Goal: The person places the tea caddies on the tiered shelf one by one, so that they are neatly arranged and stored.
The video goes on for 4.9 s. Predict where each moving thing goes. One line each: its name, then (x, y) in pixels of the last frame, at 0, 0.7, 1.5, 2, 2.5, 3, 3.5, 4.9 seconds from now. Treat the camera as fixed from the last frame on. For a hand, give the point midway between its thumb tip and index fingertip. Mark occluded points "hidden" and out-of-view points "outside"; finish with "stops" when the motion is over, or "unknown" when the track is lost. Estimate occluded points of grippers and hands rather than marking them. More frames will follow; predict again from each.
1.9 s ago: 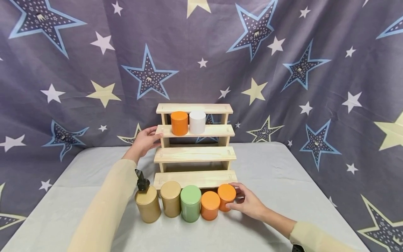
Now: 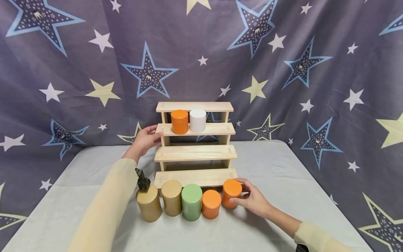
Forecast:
orange tea caddy: (231, 193) (238, 187) (247, 173) (248, 157) (248, 144) (241, 137) (236, 131) (223, 120)
right hand: (227, 189) (234, 182) (244, 168) (245, 152) (245, 141) (238, 133) (233, 127) (220, 114)

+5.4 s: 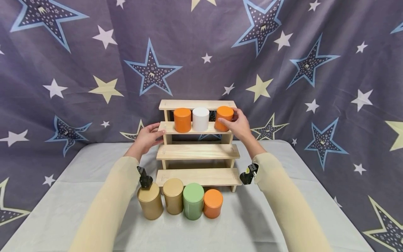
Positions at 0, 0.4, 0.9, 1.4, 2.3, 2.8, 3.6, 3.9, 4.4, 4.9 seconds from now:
right hand: (221, 113) (218, 113) (217, 114) (216, 114) (217, 114) (221, 117) (223, 134) (221, 144) (218, 158) (215, 171)

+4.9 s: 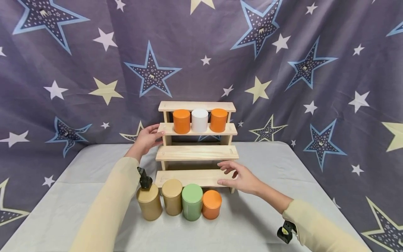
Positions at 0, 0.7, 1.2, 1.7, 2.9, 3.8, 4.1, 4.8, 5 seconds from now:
orange tea caddy: (212, 204) (212, 204) (212, 204) (212, 205) (212, 205) (221, 196) (224, 193) (226, 188) (227, 186)
right hand: (214, 172) (211, 191) (211, 197) (209, 201) (208, 202) (216, 192) (218, 190) (221, 185) (222, 183)

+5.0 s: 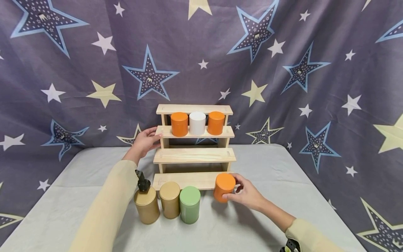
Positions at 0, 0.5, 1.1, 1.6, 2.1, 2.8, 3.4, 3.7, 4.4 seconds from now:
orange tea caddy: (224, 188) (225, 182) (225, 174) (225, 166) (224, 157) (221, 150) (222, 145) stops
right hand: (220, 185) (220, 179) (221, 172) (222, 164) (220, 155) (218, 148) (219, 144) (217, 143) (215, 144)

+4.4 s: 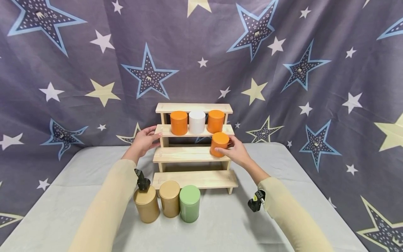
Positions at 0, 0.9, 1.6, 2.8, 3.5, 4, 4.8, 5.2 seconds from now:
right hand: (215, 143) (214, 143) (218, 142) (224, 149) (212, 167) (202, 181) (189, 196) (186, 200)

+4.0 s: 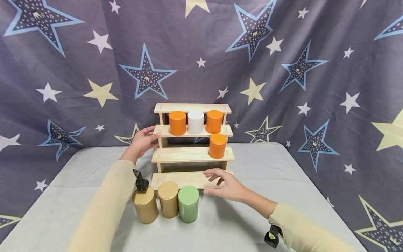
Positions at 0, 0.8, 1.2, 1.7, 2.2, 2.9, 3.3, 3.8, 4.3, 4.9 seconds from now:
green tea caddy: (188, 204) (188, 204) (188, 204) (188, 205) (190, 202) (198, 187) (200, 180) (200, 173) (199, 164) (195, 153)
right hand: (201, 181) (187, 197) (184, 201) (182, 202) (185, 198) (192, 184) (194, 176) (194, 169) (193, 159) (188, 148)

